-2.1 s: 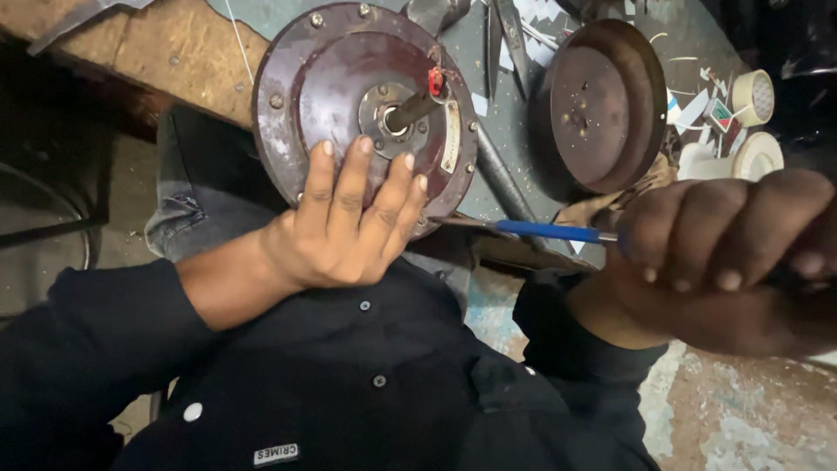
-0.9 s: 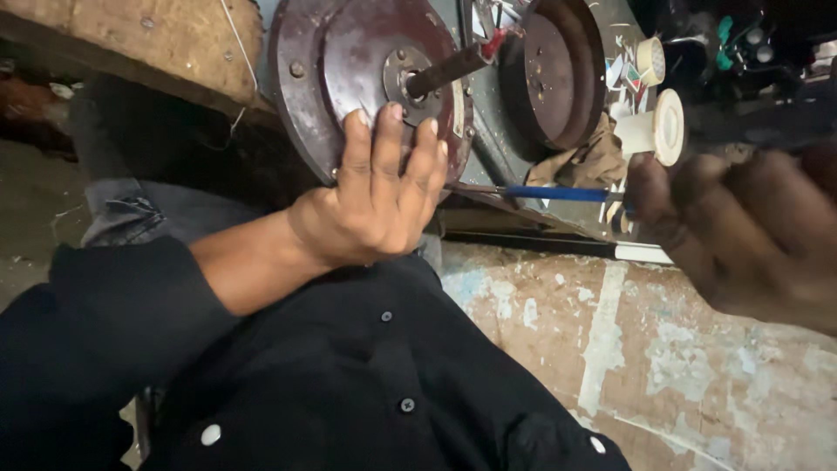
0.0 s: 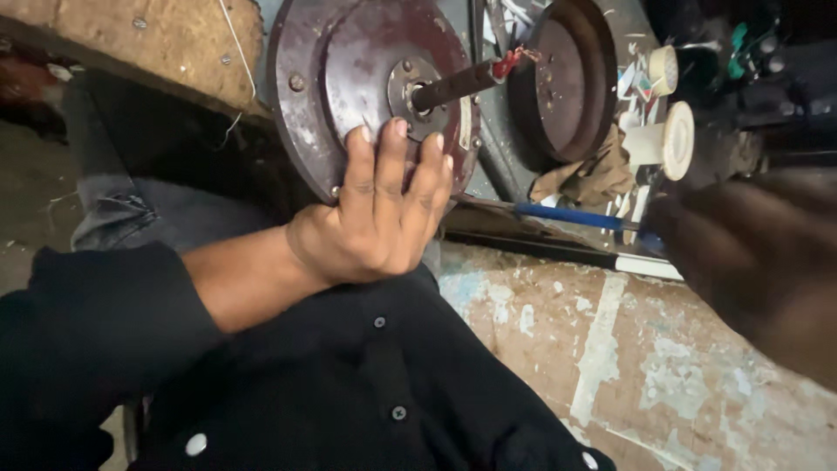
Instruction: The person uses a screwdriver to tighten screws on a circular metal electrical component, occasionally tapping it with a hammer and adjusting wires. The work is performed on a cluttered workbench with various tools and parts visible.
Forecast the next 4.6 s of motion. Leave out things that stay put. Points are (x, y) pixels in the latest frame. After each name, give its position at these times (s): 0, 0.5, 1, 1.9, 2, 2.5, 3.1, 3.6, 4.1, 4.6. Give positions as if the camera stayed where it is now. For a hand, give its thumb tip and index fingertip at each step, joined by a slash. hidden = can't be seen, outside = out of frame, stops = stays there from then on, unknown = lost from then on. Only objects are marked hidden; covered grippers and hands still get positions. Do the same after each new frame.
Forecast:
long blue screwdriver: (595, 220) (590, 236) (583, 248) (583, 234) (581, 237) (596, 221) (585, 218) (584, 211) (577, 208) (594, 13)
left hand: (432, 181)/(431, 148) (433, 174)/(425, 146) (427, 181)/(422, 148) (430, 178)/(420, 147) (425, 175)/(421, 145) (433, 172)/(425, 141) (423, 178)/(421, 145) (433, 170)/(418, 145) (433, 167)/(427, 135) (450, 170)/(437, 124)
right hand: (669, 255)/(651, 200) (675, 255)/(689, 261) (696, 293)/(655, 259) (675, 262)/(646, 220) (687, 266)/(650, 233) (640, 266)/(665, 211) (624, 251)/(659, 185) (638, 228)/(718, 249) (627, 241)/(656, 219) (467, 90)/(519, 78)

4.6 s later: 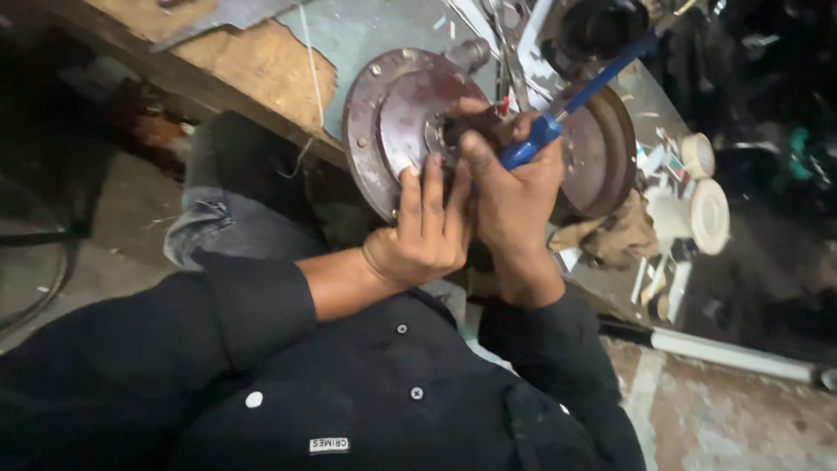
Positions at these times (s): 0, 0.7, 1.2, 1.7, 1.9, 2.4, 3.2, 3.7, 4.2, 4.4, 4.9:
round maroon fan motor with shaft: (421, 137) (411, 145) (413, 150) (398, 121) (399, 121) (402, 130) (404, 135) (412, 130) (418, 134) stops
long blue screwdriver: (588, 89) (573, 42) (578, 76) (610, 78) (570, 219) (551, 271) (564, 256) (584, 242) (585, 236) (599, 260) (598, 253)
left hand: (470, 207)/(461, 169) (370, 200)/(373, 189) (386, 232)/(390, 208) (405, 208)/(392, 182) (420, 214)/(409, 194) (435, 217)/(427, 192) (442, 219)/(435, 197) (449, 219)/(435, 195) (452, 221)/(430, 188) (454, 222)/(429, 189) (456, 227)/(427, 189)
right hand: (487, 143)/(530, 136) (452, 137)/(491, 117) (439, 132)/(493, 111) (540, 149)/(546, 156) (577, 257)/(583, 231) (595, 316)/(578, 272) (640, 299)/(603, 265) (635, 282)/(644, 236) (652, 271)/(661, 220) (657, 301)/(679, 276) (663, 283)/(676, 255)

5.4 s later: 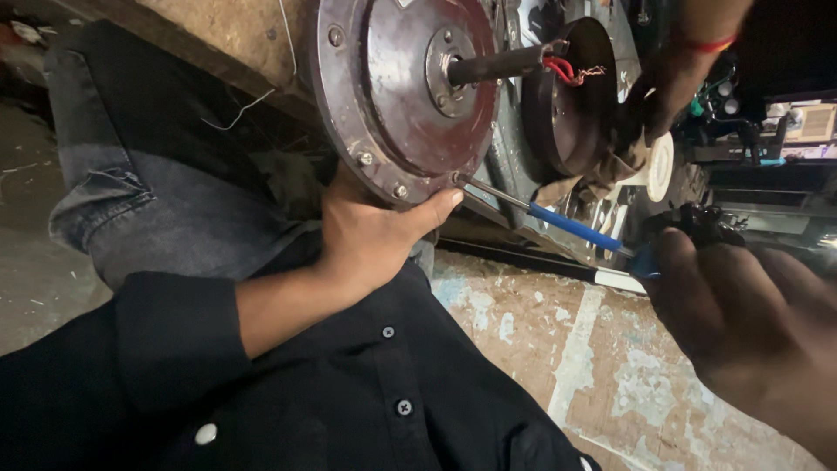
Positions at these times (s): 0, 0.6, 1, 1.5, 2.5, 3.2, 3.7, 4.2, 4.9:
round maroon fan motor with shaft: (407, 84) (401, 85) (402, 85) (376, 72) (391, 79) (399, 84) (392, 86) (394, 88) (404, 68)
long blue screwdriver: (591, 235) (592, 233) (594, 221) (593, 219) (589, 218) (586, 231) (582, 237) (587, 232) (605, 171)
left hand: (454, 195)/(414, 150) (451, 193)/(427, 160) (452, 197)/(420, 160) (442, 206)/(425, 183) (446, 202)/(413, 176) (454, 203)/(431, 178) (447, 202)/(428, 184) (454, 199)/(431, 181) (464, 77)/(513, 12)
right hand: (662, 293)/(671, 246) (639, 286)/(645, 262) (668, 260)/(677, 216) (666, 238)/(687, 221) (647, 256)/(655, 231) (657, 270)/(666, 253) (638, 283)/(648, 229) (646, 247)/(663, 210) (676, 240)/(684, 219)

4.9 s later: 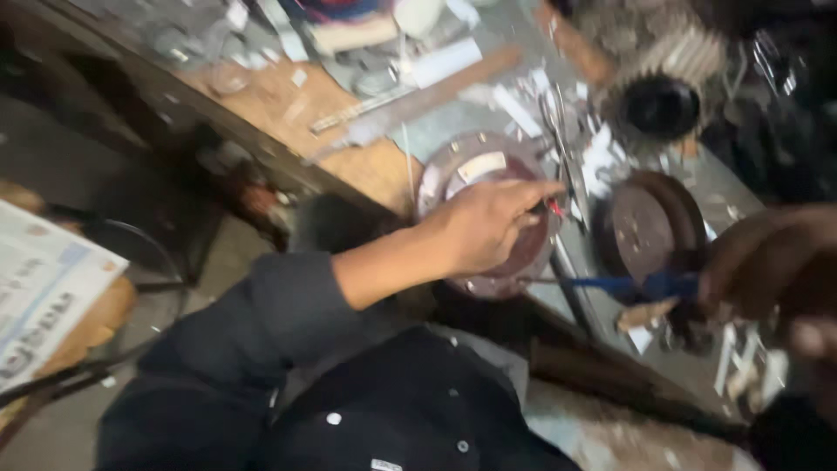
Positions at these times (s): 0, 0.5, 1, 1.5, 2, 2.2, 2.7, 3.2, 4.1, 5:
round maroon fan motor with shaft: (487, 216) (476, 217) (476, 213) (478, 213) (477, 211) (475, 210) (477, 213) (478, 209) (473, 212) (469, 214)
long blue screwdriver: (634, 285) (615, 311) (611, 307) (604, 329) (616, 326) (624, 313) (610, 300) (615, 317) (630, 308) (623, 305)
left hand: (530, 220)/(561, 180) (519, 231)/(500, 183) (484, 207)/(511, 205) (514, 226)/(525, 194) (532, 236)/(514, 172) (506, 224)/(508, 197) (512, 230)/(546, 191) (513, 242)/(519, 175) (497, 230)/(517, 186) (513, 223)/(515, 189)
right hand: (708, 347)/(721, 332) (816, 323)/(730, 339) (804, 421)/(743, 415) outside/(725, 409) (803, 402)/(737, 399) outside/(747, 397) outside/(741, 349) (804, 439)/(763, 430) outside/(757, 346) outside/(762, 353)

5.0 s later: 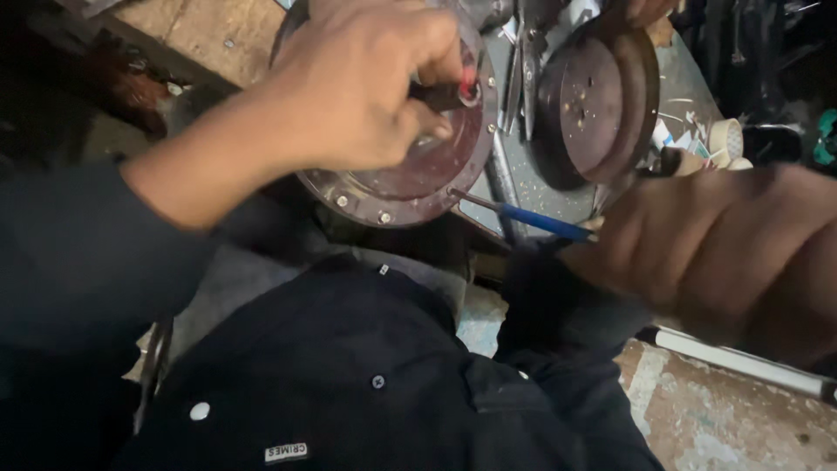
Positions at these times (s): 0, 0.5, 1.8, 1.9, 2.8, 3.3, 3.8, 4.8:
round maroon fan motor with shaft: (386, 107) (385, 107) (367, 115) (385, 114) hidden hidden hidden (347, 81)
long blue screwdriver: (575, 233) (567, 240) (642, 232) (620, 210) hidden hidden hidden (587, 194)
left hand: (445, 120)/(448, 69) (443, 120)/(446, 73) (381, 133)/(373, 79) (389, 138)/(407, 73) unknown
right hand: outside/(739, 297) (833, 331)/(724, 315) (817, 328)/(681, 326) outside/(720, 268) unknown

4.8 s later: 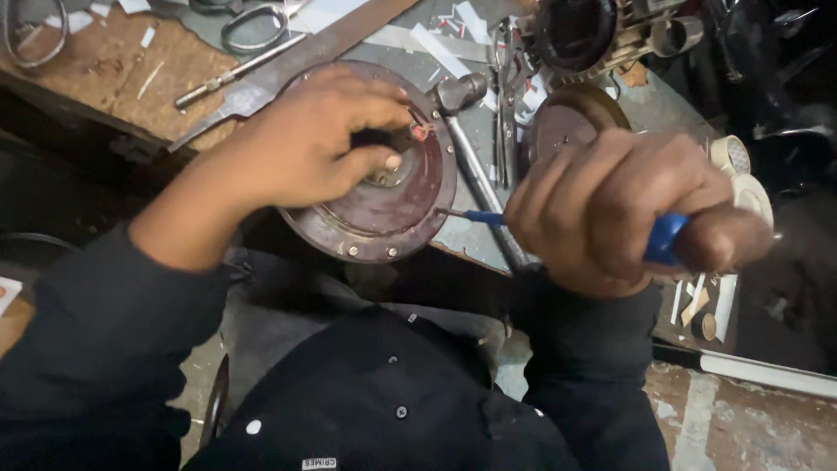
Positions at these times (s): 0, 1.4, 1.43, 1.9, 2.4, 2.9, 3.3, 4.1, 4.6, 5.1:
round maroon fan motor with shaft: (360, 162) (346, 166) (347, 168) (358, 172) (352, 171) (350, 164) (351, 175) (340, 153) (339, 123) (373, 163)
long blue screwdriver: (549, 228) (553, 222) (553, 218) (571, 212) (554, 195) (540, 182) (569, 176) (644, 159) (578, 172) (529, 181)
left hand: (392, 171)/(413, 125) (398, 176)/(412, 144) (397, 174)/(413, 142) (412, 173)/(407, 133) (406, 171)/(400, 146) (386, 175)/(398, 141) (363, 172)/(378, 145) (346, 165)/(356, 138) (359, 170)/(373, 146) (400, 161)/(405, 138)
right hand: (734, 233)/(646, 262) (775, 229)/(706, 279) (785, 227)/(709, 279) outside/(821, 170) (815, 118)/(743, 173) (776, 160)/(694, 211) (755, 183)/(663, 242) (711, 175)/(614, 218) (739, 197)/(638, 245) (720, 151)/(641, 191)

